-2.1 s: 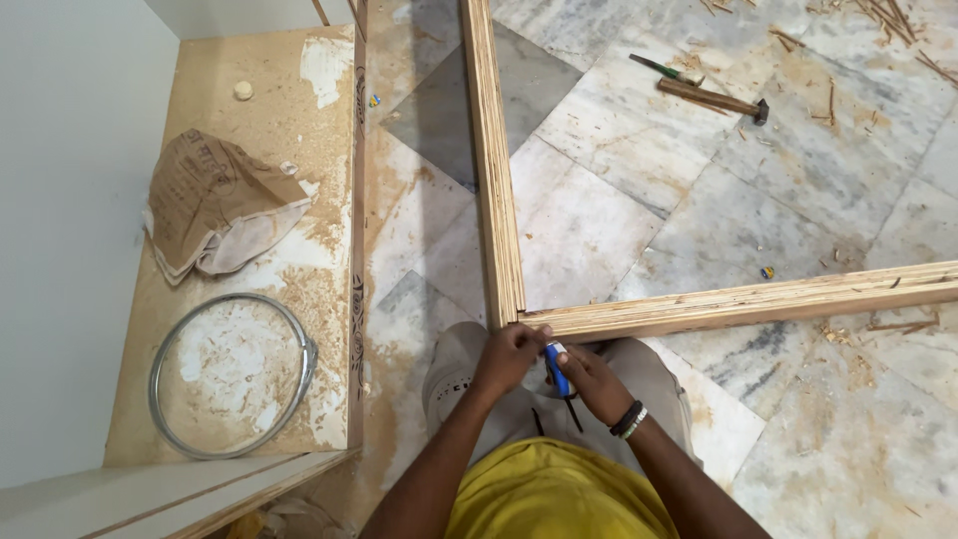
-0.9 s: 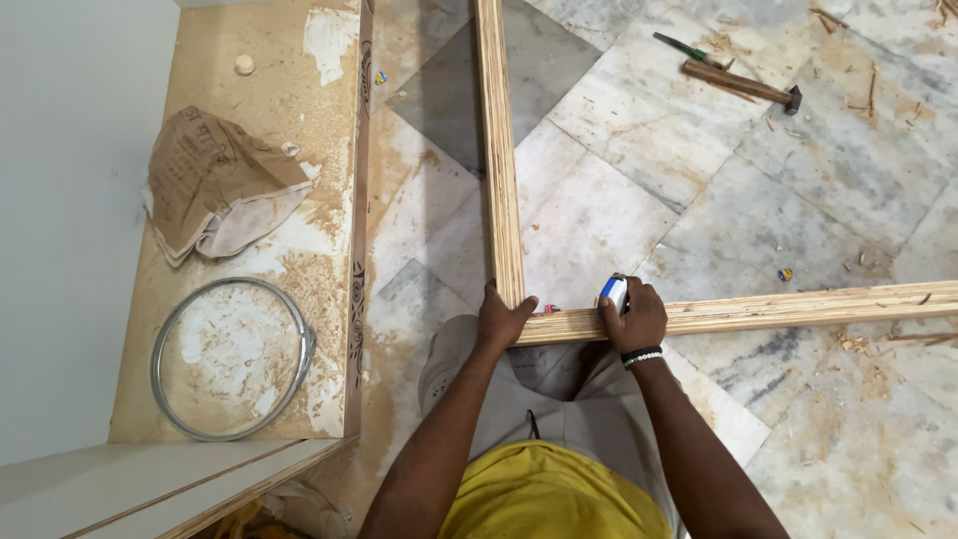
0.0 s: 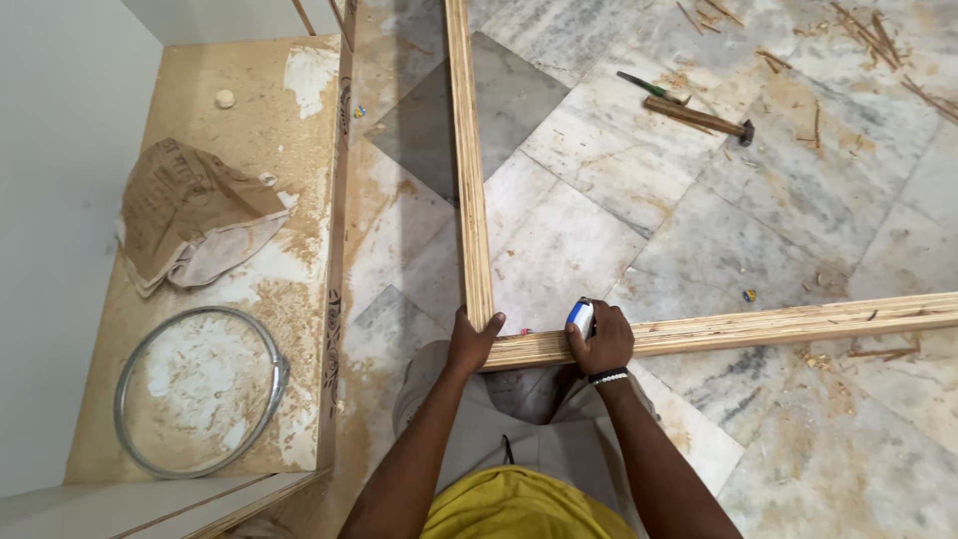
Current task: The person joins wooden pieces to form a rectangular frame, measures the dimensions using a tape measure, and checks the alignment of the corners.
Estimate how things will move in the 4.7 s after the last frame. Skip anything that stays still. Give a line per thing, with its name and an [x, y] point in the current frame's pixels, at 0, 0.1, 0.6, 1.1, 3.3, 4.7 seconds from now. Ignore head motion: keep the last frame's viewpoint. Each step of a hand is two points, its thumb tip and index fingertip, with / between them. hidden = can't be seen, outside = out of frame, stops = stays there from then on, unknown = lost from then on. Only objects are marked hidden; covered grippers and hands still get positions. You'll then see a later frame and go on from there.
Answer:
blue and white tape measure: [581, 317] [580, 317] [581, 319] [581, 319] [581, 94] [550, 328]
right hand: [565, 321]/[586, 300] [565, 321]/[585, 302] [568, 320]/[588, 301] [567, 320]/[589, 302] [555, 146]/[590, 121] [534, 334]/[550, 309]

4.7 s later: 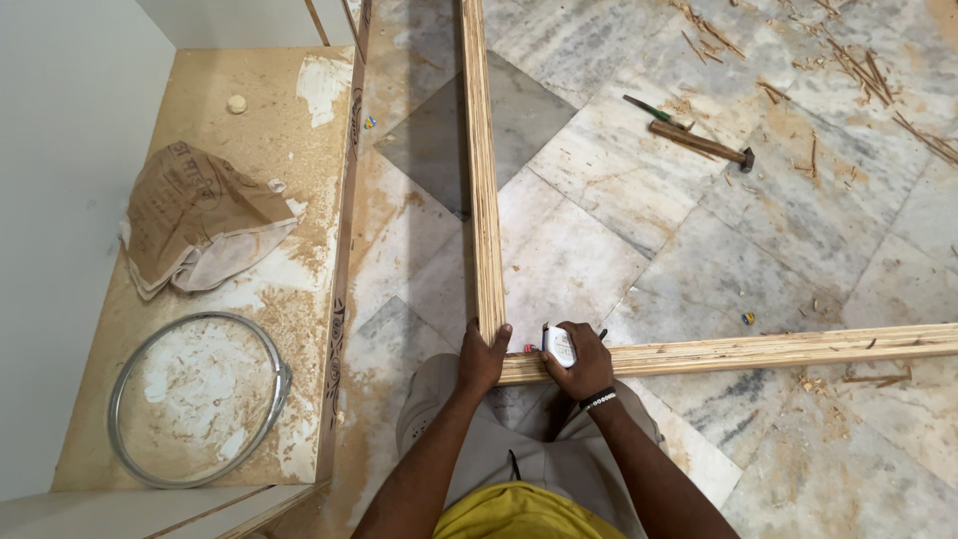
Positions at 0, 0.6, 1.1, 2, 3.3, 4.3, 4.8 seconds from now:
blue and white tape measure: [560, 346] [559, 344] [559, 344] [559, 344] [558, 333] [525, 403] outside
left hand: [508, 326]/[481, 316] [508, 325]/[481, 317] [509, 325]/[480, 317] [514, 332]/[477, 318] [518, 373]/[471, 355] [517, 384]/[513, 378] [445, 136]/[449, 161]
right hand: [544, 351]/[560, 327] [543, 352]/[561, 327] [542, 351]/[560, 327] [542, 351]/[560, 327] [543, 333]/[564, 315] [529, 386]/[525, 380] outside

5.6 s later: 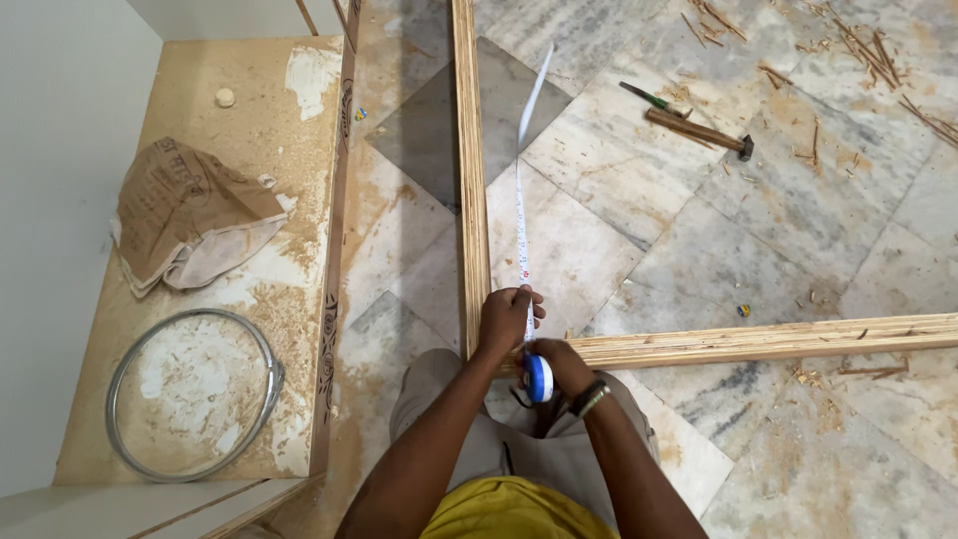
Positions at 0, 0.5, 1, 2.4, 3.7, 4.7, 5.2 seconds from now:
blue and white tape measure: [537, 377] [585, 519] [574, 510] [552, 133] [493, 406] [489, 433] [485, 437]
left hand: [527, 286]/[539, 301] [526, 264]/[534, 278] [531, 256]/[537, 266] [496, 225]/[457, 212] [470, 364]/[470, 348] [474, 371]/[466, 376] [470, 375]/[468, 364]
right hand: [532, 355]/[522, 365] [575, 480]/[561, 497] [570, 464]/[555, 485] [552, 112]/[538, 123] [492, 367]/[479, 380] [487, 398]/[475, 412] [480, 400]/[471, 416]

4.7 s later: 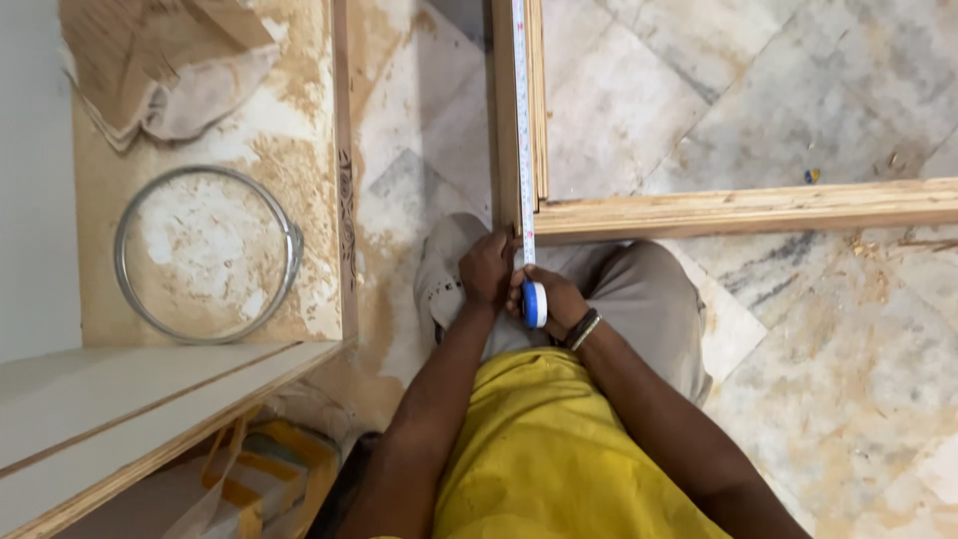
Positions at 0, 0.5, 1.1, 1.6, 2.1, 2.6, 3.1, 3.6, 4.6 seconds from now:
left hand: [517, 238]/[507, 244] [515, 241]/[511, 229] [515, 240]/[511, 232] [518, 240]/[514, 232] [514, 240]/[513, 234] [518, 230]/[516, 230] [519, 242]/[516, 231] [523, 250]/[519, 232] [539, 235]/[517, 211]
right hand: [530, 268]/[518, 282] [525, 269]/[515, 286] [525, 271]/[514, 287] [529, 269]/[518, 284] [535, 267]/[522, 281] [530, 267]/[519, 281] [532, 270]/[520, 285] [528, 272]/[517, 287] [531, 291]/[523, 312]

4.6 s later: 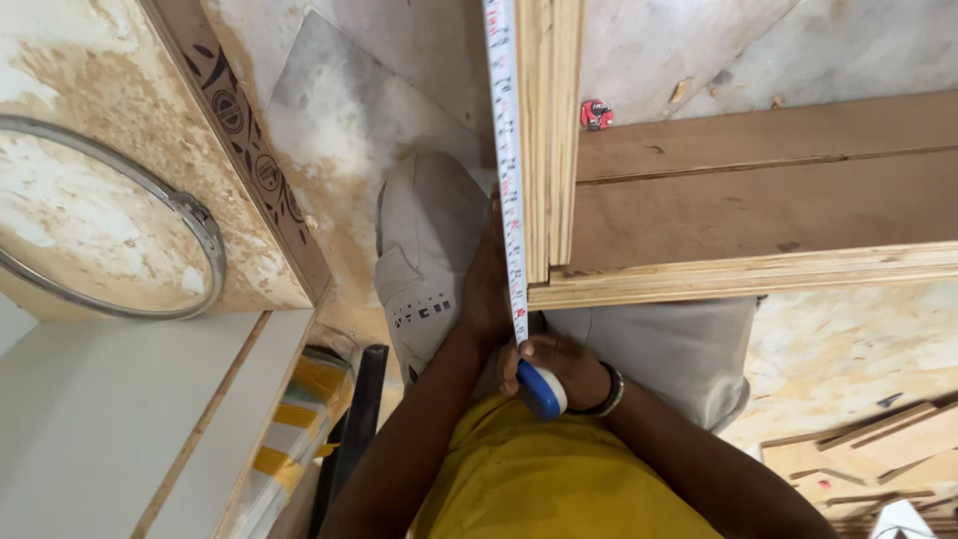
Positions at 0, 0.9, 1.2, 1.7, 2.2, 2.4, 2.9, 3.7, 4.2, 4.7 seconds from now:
blue and white tape measure: [542, 389] [523, 382] [524, 381] [538, 409] [535, 394] [534, 388] [532, 374] [531, 357] stops
left hand: [537, 264]/[504, 202] [538, 280]/[512, 230] [542, 294]/[518, 247] [548, 290]/[517, 265] [553, 263]/[523, 247] [569, 254]/[538, 236] [541, 249]/[518, 220] [519, 256]/[490, 221] [515, 262]/[493, 226] [505, 266]/[496, 235]
right hand: [523, 348]/[511, 381] [516, 335]/[495, 358] [518, 333]/[498, 354] [511, 369]/[496, 387] [488, 383]/[471, 403] [498, 370]/[479, 391] [513, 338]/[498, 361] [522, 315]/[506, 337] stops

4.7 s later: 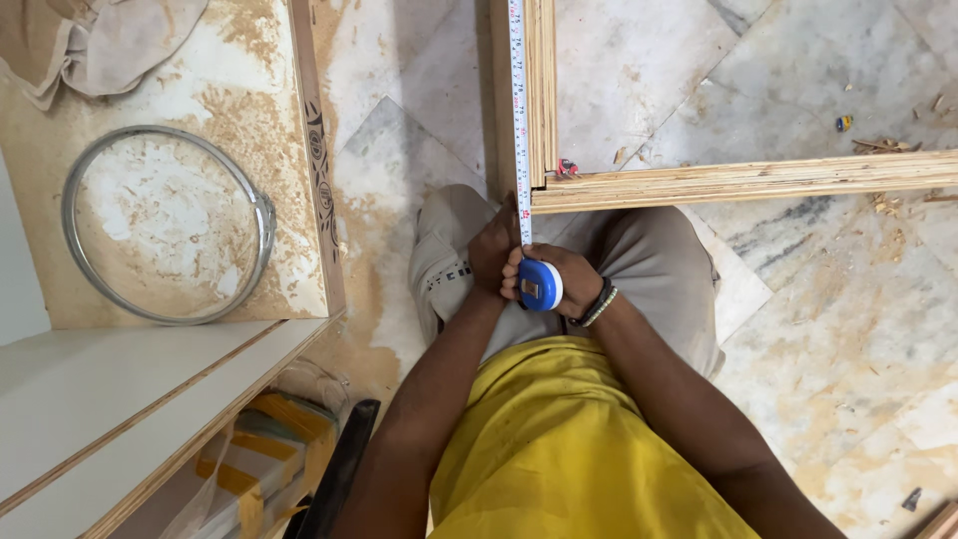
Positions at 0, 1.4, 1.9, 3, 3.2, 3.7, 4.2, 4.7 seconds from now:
blue and white tape measure: [539, 284] [546, 280] [545, 277] [591, 312] [595, 315] [630, 307] [696, 335] outside
left hand: [518, 218]/[512, 192] [532, 212]/[515, 193] [528, 214]/[517, 196] [525, 142]/[512, 143] [530, 143]/[509, 147] [532, 146]/[503, 166] [552, 153]/[500, 160] [772, 175]/[716, 179]
right hand: [530, 247]/[516, 262] [540, 241]/[528, 255] [540, 238]/[527, 254] [592, 264]/[572, 276] [586, 255]/[570, 274] [613, 261]/[597, 279] [698, 288]/[667, 302] outside

